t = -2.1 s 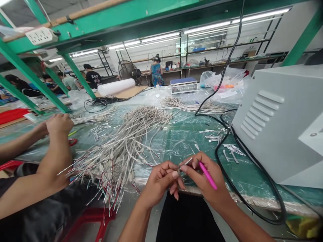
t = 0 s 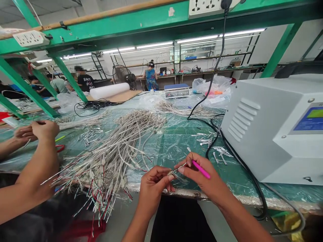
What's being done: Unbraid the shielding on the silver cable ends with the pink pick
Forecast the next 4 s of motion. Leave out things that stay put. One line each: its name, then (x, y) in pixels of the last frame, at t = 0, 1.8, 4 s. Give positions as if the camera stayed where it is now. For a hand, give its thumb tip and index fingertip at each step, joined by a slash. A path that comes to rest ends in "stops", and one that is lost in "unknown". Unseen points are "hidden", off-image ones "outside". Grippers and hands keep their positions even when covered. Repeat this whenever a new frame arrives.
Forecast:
pink pick: (200, 169) (205, 190) (158, 165)
left hand: (174, 175)/(171, 173) (107, 218)/(102, 232) (131, 222)/(135, 212)
right hand: (181, 167)/(191, 168) (190, 177)/(196, 182) (152, 162)/(153, 163)

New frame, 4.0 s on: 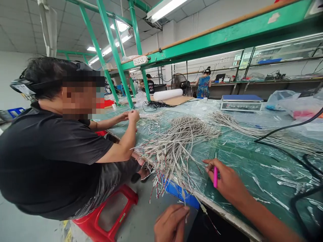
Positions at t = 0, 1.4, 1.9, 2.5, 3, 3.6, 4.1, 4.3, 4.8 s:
pink pick: (216, 177) (241, 203) (239, 205) (285, 213) (274, 210) (276, 211) (277, 209) (279, 210) (278, 213)
silver braided cable: (186, 208) (215, 173) (219, 177) (226, 181) (235, 186) (234, 184) (236, 186) (237, 188) (236, 184)
left hand: (189, 211)/(196, 205) (218, 175)/(222, 173) (220, 182)/(226, 176) (229, 184)/(218, 178) (232, 191)/(227, 184) (228, 182)/(229, 190) (233, 190)/(228, 189) (234, 191)/(227, 189) (231, 184)/(231, 188)
right hand: (209, 170)/(209, 171) (235, 195)/(239, 200) (235, 194)/(236, 201) (259, 186)/(267, 200) (249, 183)/(264, 201) (250, 186)/(265, 200) (251, 186)/(265, 201) (253, 185)/(265, 199) (251, 187)/(265, 202)

